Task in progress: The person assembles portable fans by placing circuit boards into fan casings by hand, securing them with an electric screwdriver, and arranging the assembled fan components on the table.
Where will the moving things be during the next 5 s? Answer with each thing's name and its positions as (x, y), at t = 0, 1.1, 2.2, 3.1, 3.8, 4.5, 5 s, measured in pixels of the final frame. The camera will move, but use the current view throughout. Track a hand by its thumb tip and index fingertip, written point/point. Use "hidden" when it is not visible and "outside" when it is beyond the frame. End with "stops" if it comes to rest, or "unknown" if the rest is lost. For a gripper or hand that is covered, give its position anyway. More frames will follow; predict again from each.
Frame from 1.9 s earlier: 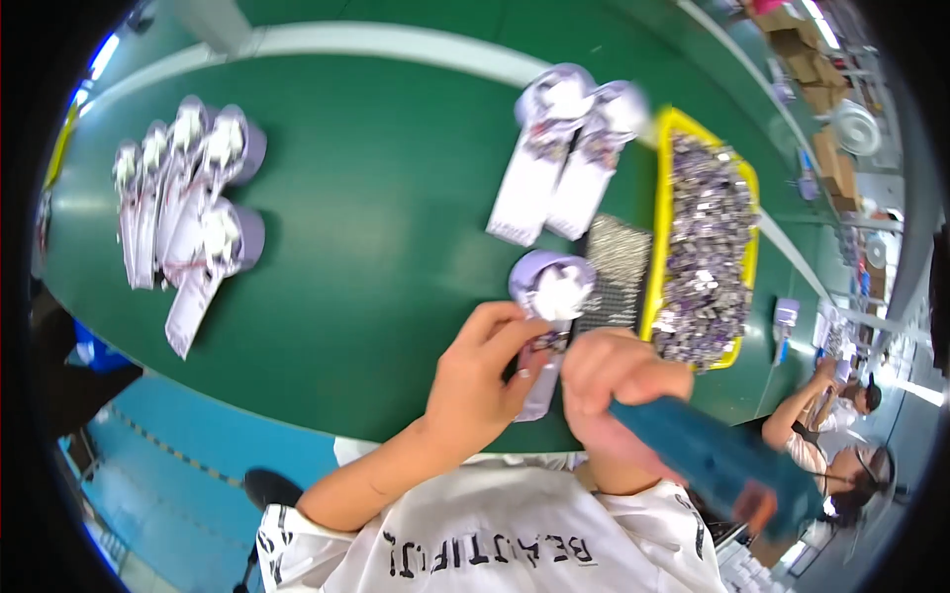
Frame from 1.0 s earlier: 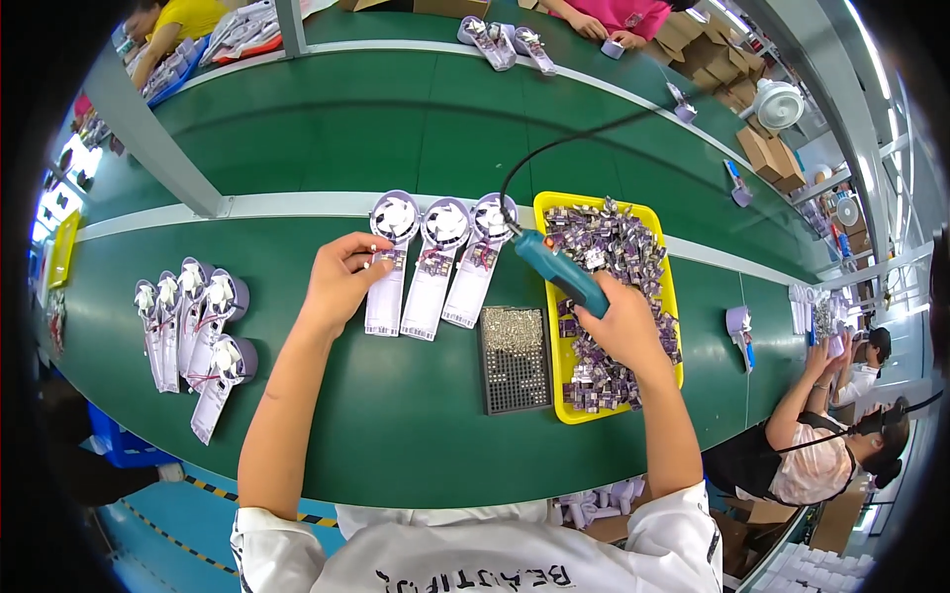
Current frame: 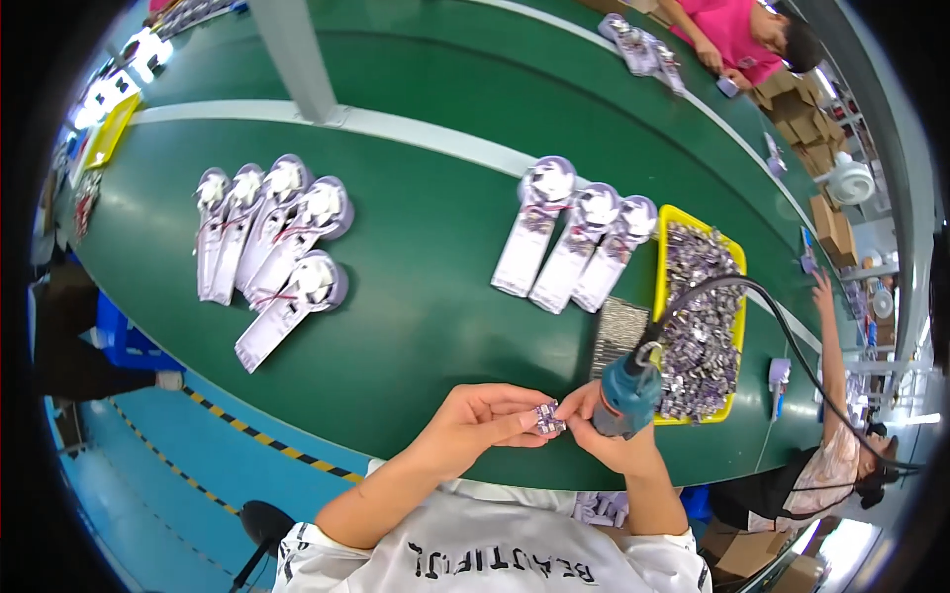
teal electric screwdriver: (628, 394) (619, 375) (534, 406) (504, 423) (744, 404) (714, 386) (704, 401)
lilac fan casing with white blades: (289, 308) (323, 309) (503, 410) (508, 400) (548, 387) (557, 380) (556, 383)
small purple circuit board: (549, 420) (542, 413) hidden hidden (552, 393) stops
left hand: (531, 415)/(550, 399) (341, 318)/(337, 316) (491, 391)/(492, 379) (500, 424)/(499, 396) (540, 409)/(539, 389) (548, 405)/(547, 385) (544, 410)/(546, 383)
right hand: (567, 423)/(583, 411) (550, 417)/(575, 412) (513, 429)/(536, 406) (525, 437)/(530, 407) (760, 454)/(721, 375) (724, 443)/(680, 356) (709, 456)/(665, 363)

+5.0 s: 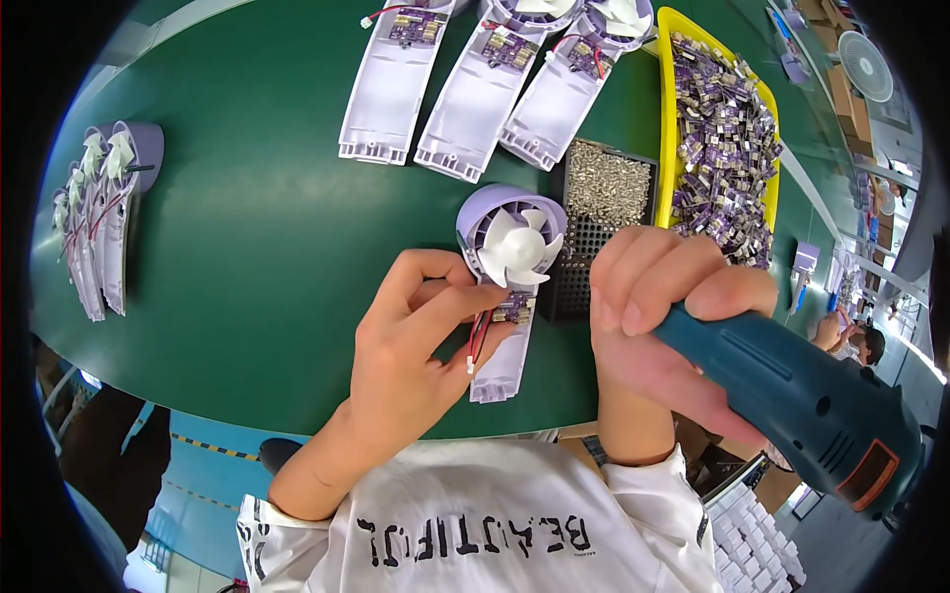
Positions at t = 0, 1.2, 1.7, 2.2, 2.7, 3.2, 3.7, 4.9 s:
teal electric screwdriver: (772, 393) (732, 451) (645, 538) (813, 428) (790, 356) (665, 52) (744, 122) (556, 311)
lilac fan casing with white blades: (506, 294) (517, 293) (519, 293) (358, 297) (277, 63) (310, 38) (323, 32) (323, 32)
lilac fan casing with white blades: (120, 215) (120, 215) (120, 215) (120, 215) (120, 215) (120, 215) (120, 215) (381, 329)
small purple circuit board: (512, 308) (522, 304) (521, 308) (356, 308) (275, 61) (313, 35) (329, 16) (329, 16)
left hand: (497, 331)/(492, 293) (513, 323)/(508, 288) (513, 322)/(513, 289) (359, 314)/(354, 282) (288, 73)/(291, 42) (319, 44)/(324, 16) (111, 263)/(89, 249) (397, 333)/(390, 330)
right hand: (751, 476)/(712, 304) (732, 524)/(696, 402) (559, 484)/(606, 448) (811, 467)/(776, 385) (795, 380)/(756, 324) (673, 115)/(698, 86) (707, 169)/(721, 162) (547, 356)/(581, 325)

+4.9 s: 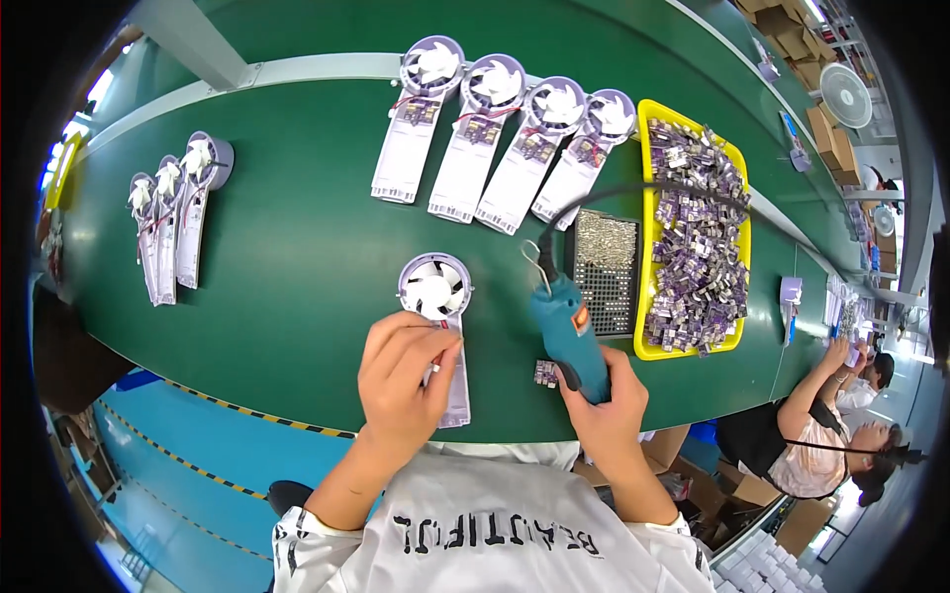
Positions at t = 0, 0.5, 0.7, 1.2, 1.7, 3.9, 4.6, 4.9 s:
teal electric screwdriver: (570, 341) (569, 350) (595, 333) (487, 306) (500, 305) (746, 338) (740, 348) (752, 359)
lilac fan casing with white blades: (442, 335) (437, 336) (435, 336) (421, 344) (421, 344) hidden (540, 315) (543, 312)
small purple circuit board: (546, 374) (520, 356) (508, 348) (457, 338) (448, 343) hidden (543, 326) (547, 323)
left hand: (450, 344)/(448, 337) (420, 330)/(413, 321) (421, 325)/(417, 314) (425, 326)/(420, 311) (427, 326)/(424, 311) unknown
right hand: (563, 379)/(589, 351) (554, 375)/(584, 361) (522, 359)/(543, 339) (472, 352)/(477, 320) (469, 363)/(483, 322) (755, 411)/(704, 301) (745, 412)/(688, 300) (761, 434)/(719, 317)

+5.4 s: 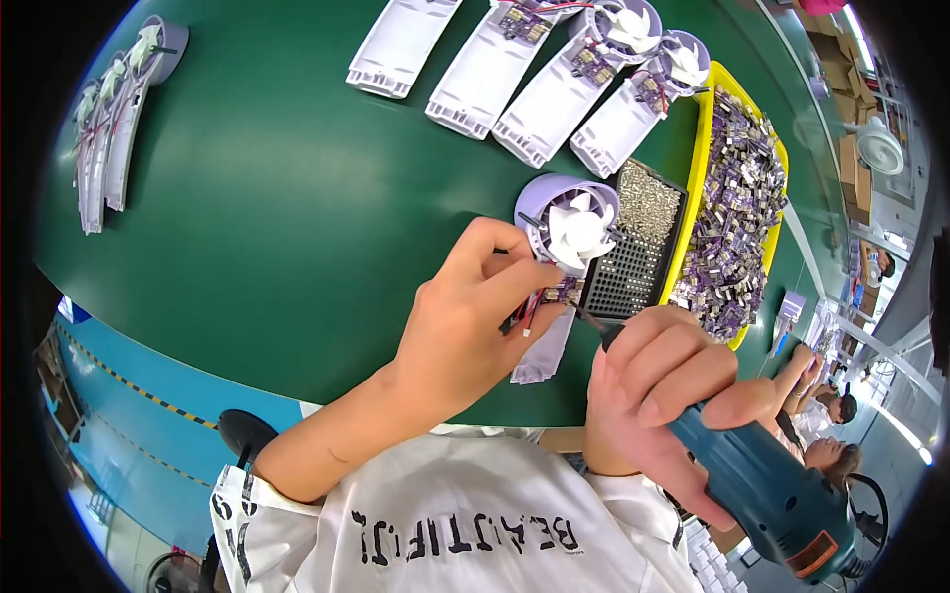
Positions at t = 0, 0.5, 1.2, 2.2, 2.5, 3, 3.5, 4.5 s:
teal electric screwdriver: (745, 471) (764, 467) (782, 444) (755, 462) (746, 468) (736, 481) (778, 437) hidden
lilac fan casing with white blades: (558, 279) (559, 275) (558, 280) (555, 280) (555, 279) (559, 273) (466, 293) outside
small purple circuit board: (561, 292) (566, 290) (558, 288) (561, 288) (563, 290) (567, 282) (455, 304) hidden
left hand: (548, 310)/(551, 275) (555, 313)/(559, 280) (544, 323)/(559, 305) (535, 315)/(555, 283) (532, 310)/(556, 287) (541, 307)/(557, 284) (445, 300)/(452, 283) outside
right hand: (705, 542)/(720, 415) (735, 543)/(747, 418) (765, 514)/(757, 387) (734, 519)/(738, 398) (703, 529)/(714, 396) (688, 528)/(683, 391) (749, 469)/(724, 396) (751, 411)/(727, 335)

